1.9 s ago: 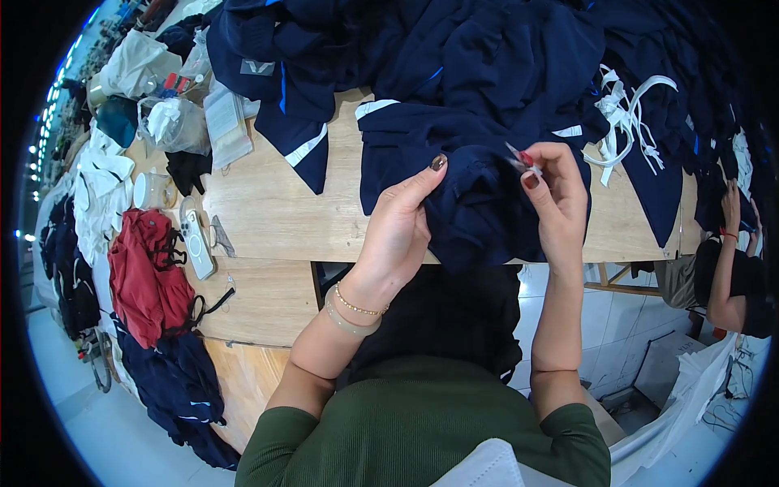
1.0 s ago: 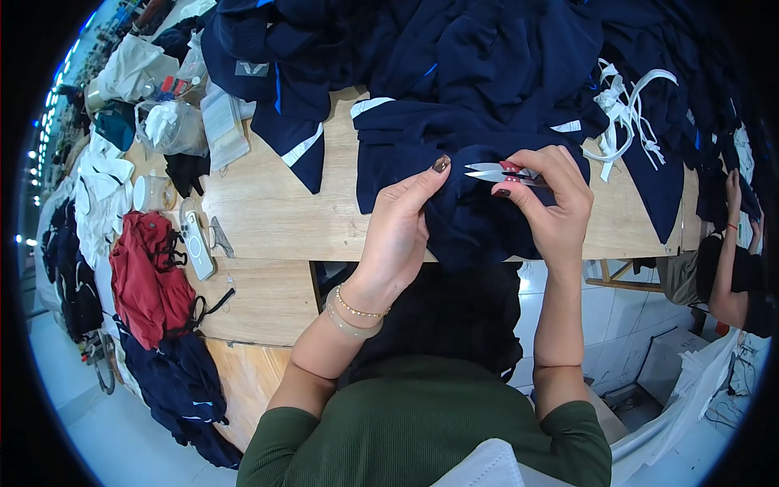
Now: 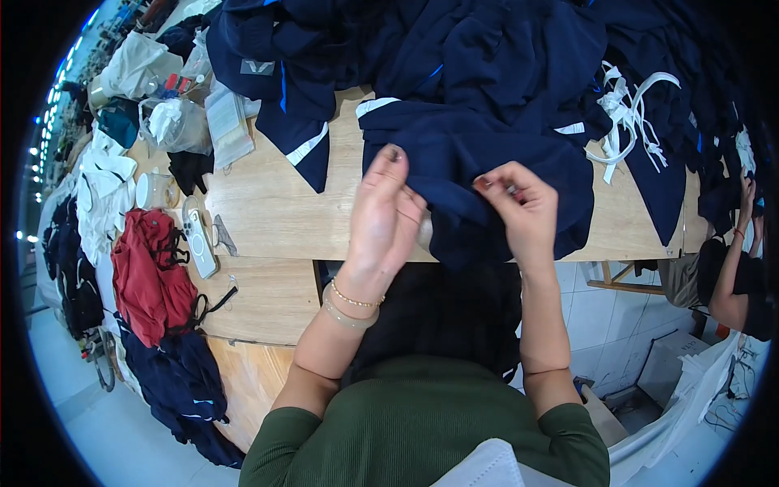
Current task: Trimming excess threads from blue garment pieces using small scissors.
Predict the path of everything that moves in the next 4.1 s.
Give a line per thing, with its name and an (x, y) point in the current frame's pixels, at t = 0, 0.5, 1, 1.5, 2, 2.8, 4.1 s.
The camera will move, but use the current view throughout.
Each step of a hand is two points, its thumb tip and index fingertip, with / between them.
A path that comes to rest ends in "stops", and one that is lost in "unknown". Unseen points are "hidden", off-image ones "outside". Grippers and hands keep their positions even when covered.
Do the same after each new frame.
small red-handled thread snips: (502, 186) (500, 242) (613, 210) (573, 228) (632, 222) (645, 173) hidden
navy shorts with white trim: (475, 183) (471, 183) (492, 192) (496, 189) (510, 196) (485, 201) (715, 168)
left hand: (393, 153)/(405, 140) (326, 149)/(336, 142) (297, 157)/(310, 141) (460, 218)/(466, 190) (388, 194)/(374, 180) (320, 115)/(322, 120) (280, 147)/(297, 149)
right hand: (482, 181)/(487, 184) (496, 238)/(513, 223) (600, 197)/(591, 190) (561, 208)/(545, 170) (621, 200)/(613, 193) (631, 152)/(625, 148) unknown

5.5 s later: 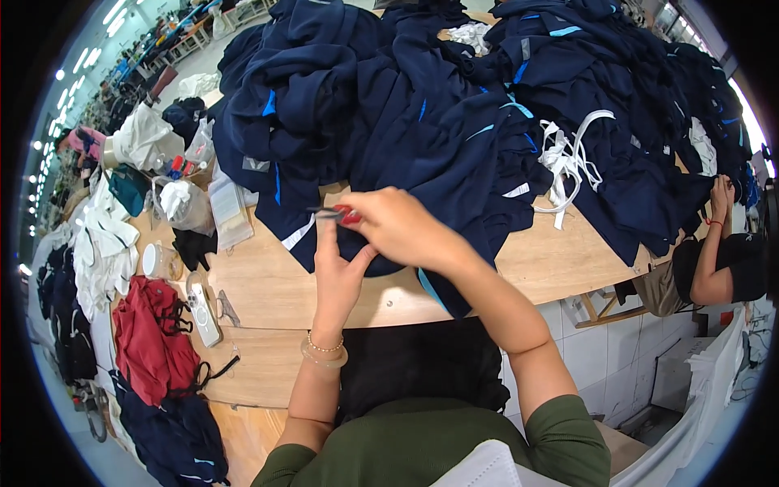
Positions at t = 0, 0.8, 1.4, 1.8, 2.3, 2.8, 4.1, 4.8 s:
small red-handled thread snips: (343, 215) (523, 170) (517, 178) (519, 182) (446, 152) (481, 229) (473, 232) (552, 241)
navy shorts with light blue stripe: (432, 201) (409, 276) (412, 276) (425, 277) (425, 265) (422, 263) (424, 266) (399, 246)
left hand: (378, 246)/(344, 210) (307, 254)/(295, 230) (328, 248)/(314, 221) (411, 263)/(414, 223) (421, 237)/(421, 230) (420, 238)/(427, 222) (425, 242)/(431, 225) (402, 200)/(425, 159)
right hand: (352, 222)/(347, 213) (504, 184)/(505, 191) (499, 192)/(498, 197) (500, 195)/(500, 199) (436, 161)/(444, 154) (471, 238)/(485, 227) (465, 244)/(481, 228) (535, 244)/(522, 253)

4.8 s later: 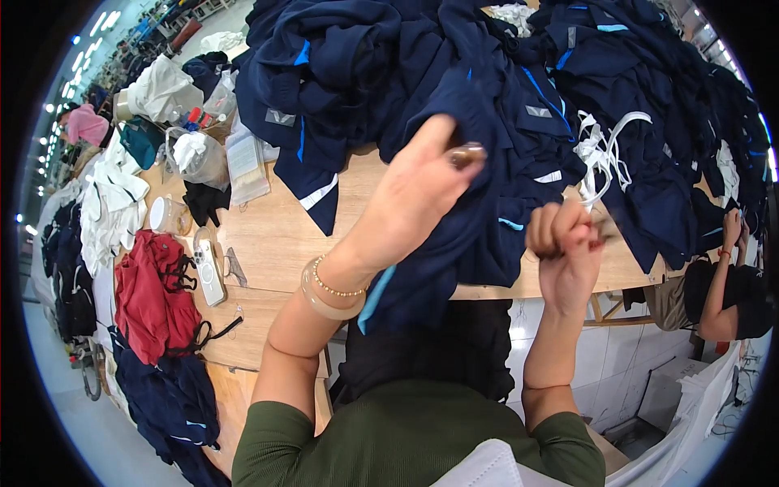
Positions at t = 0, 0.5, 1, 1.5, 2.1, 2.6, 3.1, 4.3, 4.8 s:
small red-handled thread snips: (594, 231) (489, 223) (616, 165) (520, 152) (534, 180) (503, 225) (512, 224) (497, 242) (564, 193)
navy shorts with light blue stripe: (444, 213) (481, 121) (450, 251) (452, 265) (455, 254) (452, 263) (452, 265) (451, 277) (451, 271)
left hand: (455, 164)/(480, 124) (469, 95)/(443, 45) (346, 234)/(354, 233) (464, 235)/(465, 198) (462, 219)/(468, 211) (465, 229)/(472, 220) (467, 230)/(473, 221) (470, 251)/(469, 237) (466, 244)/(459, 231)
right hand: (579, 231)/(560, 239) (499, 222)/(483, 186) (581, 163)/(574, 161) (488, 164)/(476, 163) (521, 188)/(527, 183) (495, 236)/(505, 213) (500, 235)/(512, 211) (493, 229)/(488, 216) (557, 201)/(562, 189)

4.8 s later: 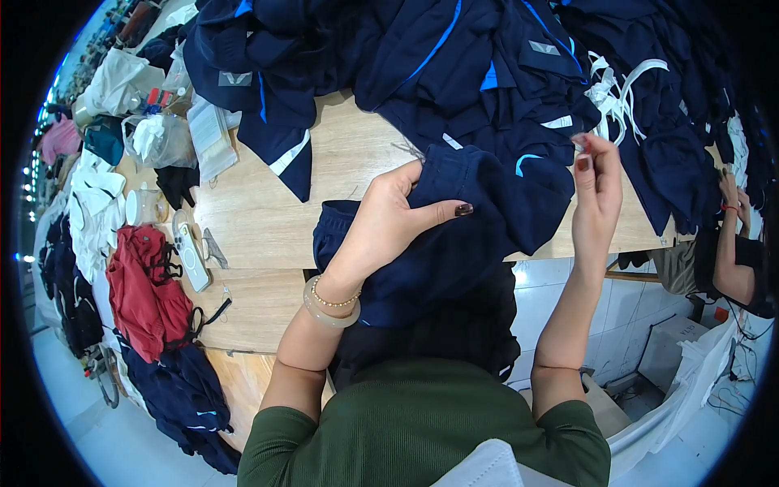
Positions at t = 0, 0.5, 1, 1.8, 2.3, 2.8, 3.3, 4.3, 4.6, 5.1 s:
small red-handled thread snips: (581, 146) (505, 181) (502, 180) (528, 145) (494, 191) (494, 170) (493, 167) (508, 181) (495, 142) (490, 176)
left hand: (461, 208)/(452, 191) (464, 207)/(454, 187) (464, 205)/(454, 185) (452, 186)/(418, 146) (449, 194)/(439, 147) (450, 194)/(432, 142) (456, 196)/(431, 159) (453, 197)/(458, 181) (436, 164)/(434, 159) (431, 155)/(430, 158)
right hand: (572, 155)/(578, 141) (498, 200)/(512, 165) (496, 199)/(510, 164) (520, 158)/(519, 136) (474, 195)/(469, 167) (486, 183)/(504, 161) (478, 184)/(486, 164) (479, 184)/(476, 182) (494, 160)/(492, 153) (490, 182)/(504, 177)

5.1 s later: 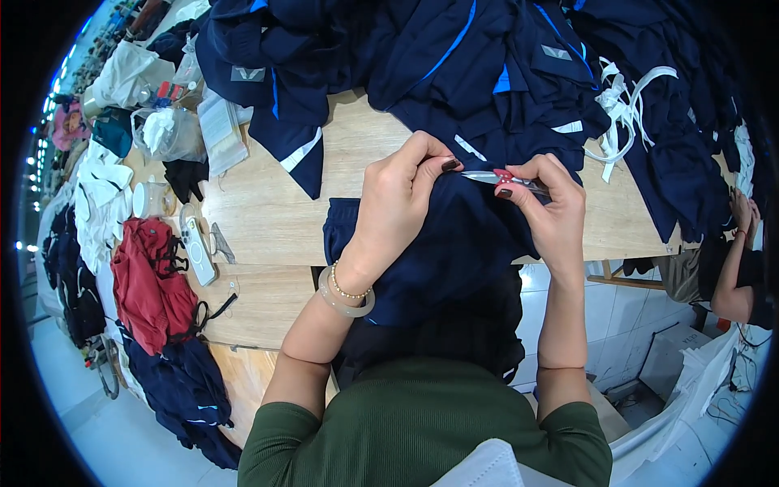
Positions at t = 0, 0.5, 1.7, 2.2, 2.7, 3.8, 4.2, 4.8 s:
small red-handled thread snips: (502, 179) (491, 184) (494, 133) (494, 145) (503, 190) (524, 175) (546, 158) (573, 153)
left hand: (444, 156)/(443, 160) (448, 163)/(447, 166) (435, 183)/(439, 187) (442, 205)/(444, 174) (468, 223)/(464, 203) (467, 214)/(451, 140) stops
right hand: (501, 185)/(515, 181) (489, 192)/(504, 185) (476, 149)/(465, 163) (478, 160)/(468, 169) (473, 194)/(466, 170) (481, 160)/(483, 153) (510, 152)/(510, 138) (534, 135)/(529, 135)

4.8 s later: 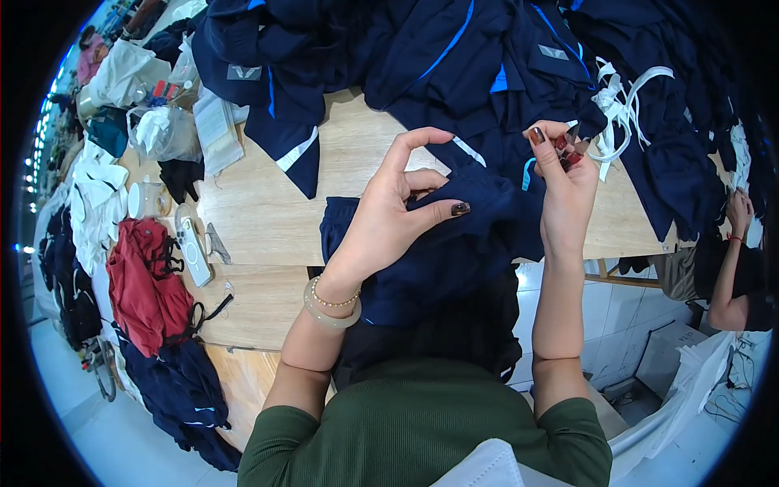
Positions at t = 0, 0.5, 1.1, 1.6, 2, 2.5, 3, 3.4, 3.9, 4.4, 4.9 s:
small red-handled thread snips: (568, 151) (509, 179) (554, 127) (509, 179) (500, 181) (501, 174) (498, 170) (507, 182) (497, 177) (488, 180) (503, 178)
left hand: (459, 210)/(445, 142) (461, 202)/(461, 160) (459, 206)/(458, 163) (452, 205)/(453, 147) (452, 211)/(456, 154) (451, 198)/(438, 166) (442, 187)/(449, 170) (441, 183)/(451, 168) (442, 183)/(452, 165) (441, 180)/(452, 161) (449, 187)/(446, 148)
right hand: (529, 134)/(524, 133) (482, 178)/(486, 170) (531, 128)/(538, 105) (504, 194)/(511, 161) (494, 195)/(501, 160) (490, 185)/(508, 163) (487, 176)/(509, 158) (499, 193)/(521, 178) (487, 189)/(511, 174) (483, 187)/(504, 173) (500, 167)/(492, 152)

